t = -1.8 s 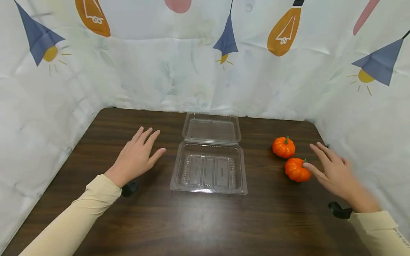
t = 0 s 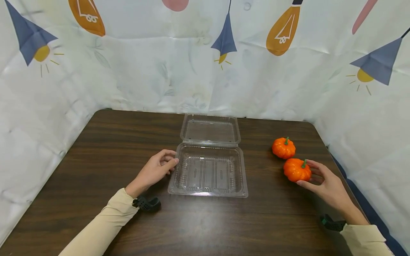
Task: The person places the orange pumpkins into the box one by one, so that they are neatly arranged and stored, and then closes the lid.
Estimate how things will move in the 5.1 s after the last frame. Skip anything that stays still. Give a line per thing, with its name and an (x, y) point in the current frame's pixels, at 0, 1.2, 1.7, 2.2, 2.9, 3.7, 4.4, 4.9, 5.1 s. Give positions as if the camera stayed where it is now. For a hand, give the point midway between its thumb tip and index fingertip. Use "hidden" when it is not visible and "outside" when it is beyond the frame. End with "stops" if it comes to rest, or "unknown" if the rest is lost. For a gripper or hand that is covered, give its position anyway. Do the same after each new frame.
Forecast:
small orange pumpkin: (297, 170) (270, 145) (248, 140) (228, 141) (207, 148) (198, 160) (198, 168) stops
left hand: (170, 158) (171, 161) (171, 161) (171, 161) (171, 165) stops
right hand: (299, 172) (271, 148) (249, 142) (229, 143) (205, 150) (195, 161) (194, 168) (197, 166) (200, 162)

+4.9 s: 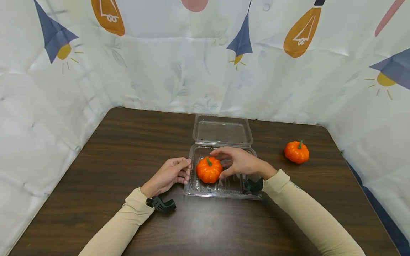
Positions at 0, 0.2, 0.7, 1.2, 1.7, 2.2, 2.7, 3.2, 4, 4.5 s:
right hand: (209, 167) (212, 162) (222, 157) (242, 150) (267, 143) (286, 142) (301, 145) (307, 149) (302, 151) (298, 151)

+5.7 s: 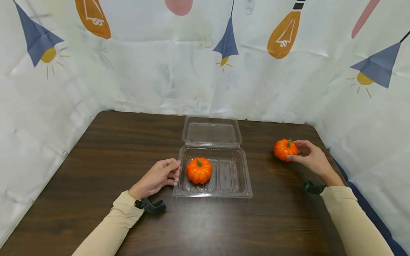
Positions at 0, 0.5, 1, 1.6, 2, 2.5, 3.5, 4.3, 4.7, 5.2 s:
small orange pumpkin: (286, 150) (285, 149) (281, 147) (272, 146) (267, 146) (260, 147) (244, 153) (232, 160) (227, 163) (225, 165)
right hand: (287, 150) (287, 149) (282, 147) (273, 146) (268, 147) (261, 148) (245, 154) (232, 160) (226, 163) (222, 165)

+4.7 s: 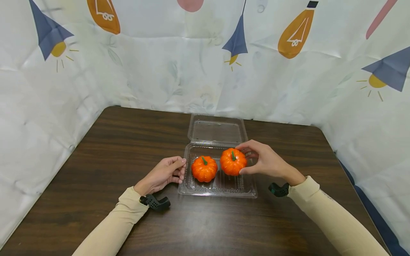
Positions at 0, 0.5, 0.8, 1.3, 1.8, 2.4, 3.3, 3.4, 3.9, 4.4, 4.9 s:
small orange pumpkin: (233, 162) (230, 164) (230, 166) (229, 168) (228, 172) (229, 177) stops
right hand: (232, 162) (228, 164) (227, 165) (226, 167) (225, 170) (226, 169) (239, 145) (241, 141) (248, 127) (250, 120) (252, 120)

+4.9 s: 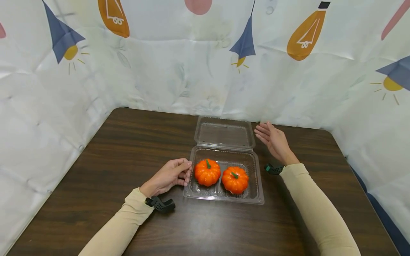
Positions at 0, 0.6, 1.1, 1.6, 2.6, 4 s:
clear plastic box's hinged lid: (224, 133) (224, 133) (224, 133) (224, 133) (225, 128) (225, 121)
right hand: (259, 123) (252, 127) (248, 129) (245, 130) (247, 126) (249, 117)

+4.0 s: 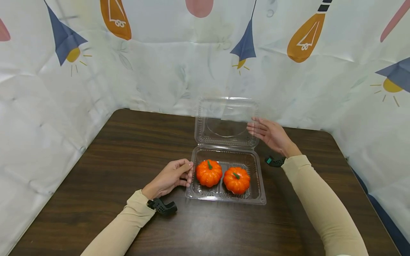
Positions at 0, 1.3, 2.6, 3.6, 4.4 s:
clear plastic box's hinged lid: (226, 122) (228, 122) (232, 133) (234, 149) (232, 160)
right hand: (250, 118) (257, 116) (262, 129) (258, 146) (256, 162)

